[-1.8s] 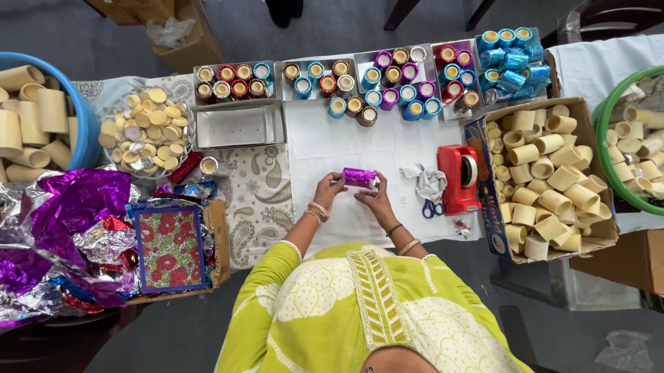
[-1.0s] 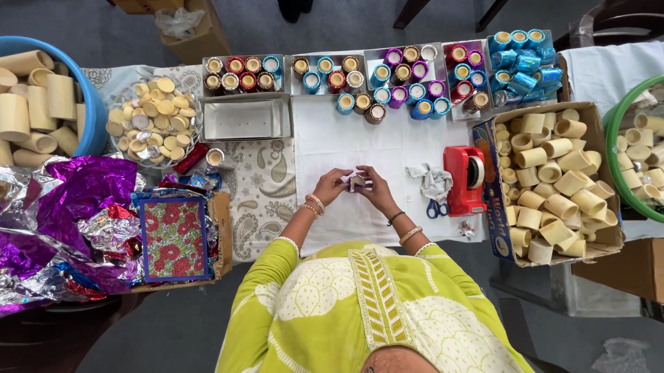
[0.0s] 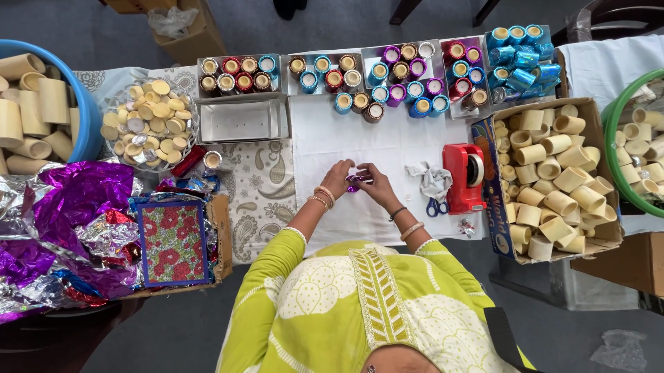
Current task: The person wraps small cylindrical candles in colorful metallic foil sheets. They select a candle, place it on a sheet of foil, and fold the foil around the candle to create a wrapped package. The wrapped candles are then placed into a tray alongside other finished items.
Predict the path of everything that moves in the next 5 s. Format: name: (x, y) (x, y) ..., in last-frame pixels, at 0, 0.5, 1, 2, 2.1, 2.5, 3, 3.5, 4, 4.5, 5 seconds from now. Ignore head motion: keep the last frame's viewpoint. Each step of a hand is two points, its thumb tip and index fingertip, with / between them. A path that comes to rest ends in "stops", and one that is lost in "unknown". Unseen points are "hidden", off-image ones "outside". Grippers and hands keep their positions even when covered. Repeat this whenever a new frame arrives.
left hand: (351, 180)/(353, 167) (354, 180)/(354, 173) (353, 190)/(352, 177) (353, 184)/(352, 172) (353, 184)/(352, 172) (355, 185)/(356, 178) (346, 186)/(354, 178) (347, 189)/(356, 184) stops
right hand: (357, 182)/(358, 167) (353, 184)/(360, 175) (354, 184)/(363, 177) (357, 184)/(355, 174) (357, 183)/(356, 177) (358, 189)/(356, 183) (367, 203)/(357, 184) (362, 187)/(360, 178) (360, 192)/(359, 185) (363, 199)/(360, 186) (367, 202)/(360, 185)

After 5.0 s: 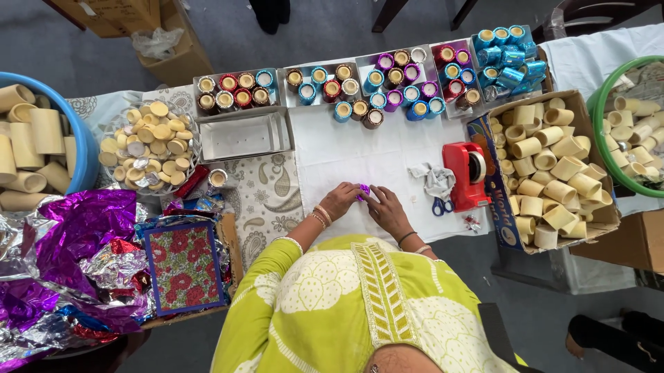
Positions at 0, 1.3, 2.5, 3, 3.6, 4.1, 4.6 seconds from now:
purple foil-wrapped cylinder: (363, 192) (353, 183) stops
left hand: (356, 198)/(362, 190) (353, 192)/(354, 183) (341, 196)/(354, 182) (341, 198)/(355, 182) (341, 201)/(357, 183) stops
right hand: (371, 208)/(362, 192) (463, 202)/(462, 203) (474, 202)/(479, 201) (470, 207)/(470, 206) (440, 214)/(439, 212) (355, 176)/(357, 176) (356, 179)/(360, 175)

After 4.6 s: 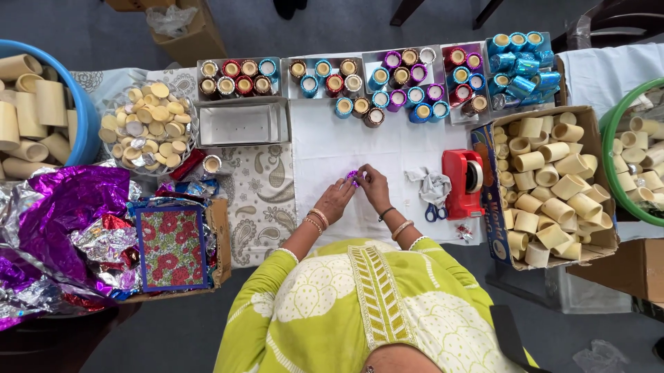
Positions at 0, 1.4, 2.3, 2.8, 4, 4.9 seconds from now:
purple foil-wrapped cylinder: (354, 178) (357, 178) (364, 182) (368, 183) stops
left hand: (341, 200)/(353, 185) (345, 170)/(355, 167) (352, 190)/(359, 178) (360, 192)/(364, 177) (354, 194)/(368, 178) (351, 192)/(367, 183)
right hand: (356, 177)/(360, 174) (373, 192)/(375, 171) (376, 178)/(377, 173) (372, 190)/(377, 179) (372, 180)/(373, 176) (373, 194)/(372, 187)

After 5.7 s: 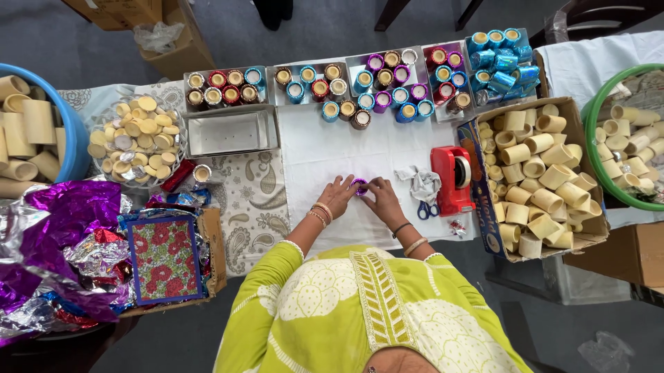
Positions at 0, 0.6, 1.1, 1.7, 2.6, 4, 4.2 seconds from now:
small cream disc: hidden hidden hidden hidden hidden (216, 142) (302, 162)
left hand: (341, 197)/(357, 183) (343, 200)/(358, 188) (342, 203)/(357, 189) (352, 203)/(354, 194) (323, 198)/(326, 186) (212, 143)/(212, 131) (307, 170)/(306, 154)
right hand: (363, 198)/(361, 186) (370, 195)/(362, 185) (365, 195)/(359, 183) (359, 185)/(358, 181) (365, 181)/(362, 174) (375, 185)/(372, 184) (379, 186)/(375, 184)

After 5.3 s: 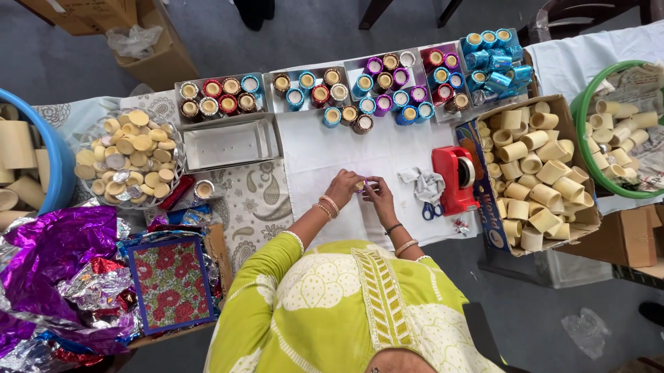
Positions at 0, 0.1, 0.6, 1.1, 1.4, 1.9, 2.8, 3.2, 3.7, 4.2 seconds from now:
purple foil-wrapped cylinder: (362, 186) (362, 186) (360, 186) (358, 184) (361, 185) (384, 162) (385, 123) (378, 120) stops
small cream disc: (360, 184) (360, 185) (359, 185) (359, 183) (361, 183) (384, 159) (385, 119) (379, 117) stops
plain cream hollow cylinder: hidden hidden hidden hidden hidden hidden hidden hidden (526, 152) (479, 159)
left hand: (356, 188)/(364, 179) (356, 187)/(366, 178) (355, 181)/(358, 177) (346, 178)/(348, 171) (321, 196)/(319, 181) (319, 202)/(318, 182) (320, 201)/(319, 181) (318, 201)/(318, 182) (317, 200)/(317, 179) (336, 209)/(336, 188)
right hand: (366, 186)/(366, 179) (366, 185)/(366, 178) (368, 185)/(367, 178) (366, 186)/(368, 176) (354, 194)/(362, 171) (375, 166)/(387, 151) (380, 133)/(397, 117) (386, 161)/(392, 147) (502, 153)/(523, 142) (484, 159)/(490, 153)

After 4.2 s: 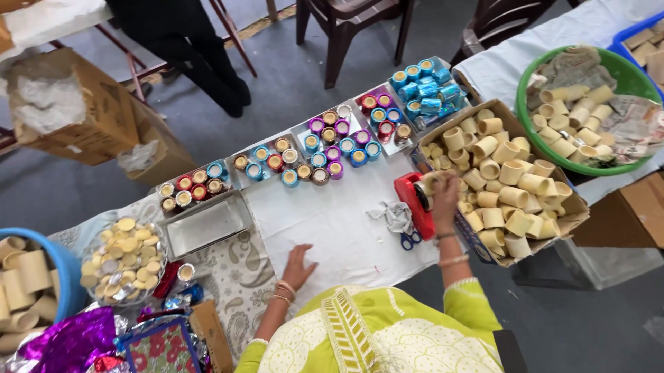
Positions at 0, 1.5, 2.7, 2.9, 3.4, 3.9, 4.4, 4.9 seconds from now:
plain cream hollow cylinder: (432, 182) (324, 253) (316, 244) (319, 241) (318, 229) (329, 233) (325, 236) (313, 232)
crumpled grey-white cloth: (395, 217) (326, 246) (307, 241) (330, 223) (313, 220) (335, 254) (343, 264) (358, 244)
left hand: (316, 265)/(311, 245) (329, 262)/(326, 247) (328, 247)/(319, 234) (331, 249)/(324, 233) (316, 227)/(313, 226) (330, 246)/(322, 236) (327, 248)/(319, 223) (311, 240)/(320, 223)
right hand: (436, 181)/(441, 174) (330, 258)/(324, 252) (311, 249)/(304, 238) (331, 219)/(325, 221) (324, 218)/(313, 209) (336, 219)/(327, 227) (338, 222)/(333, 240) (360, 261)/(352, 247)

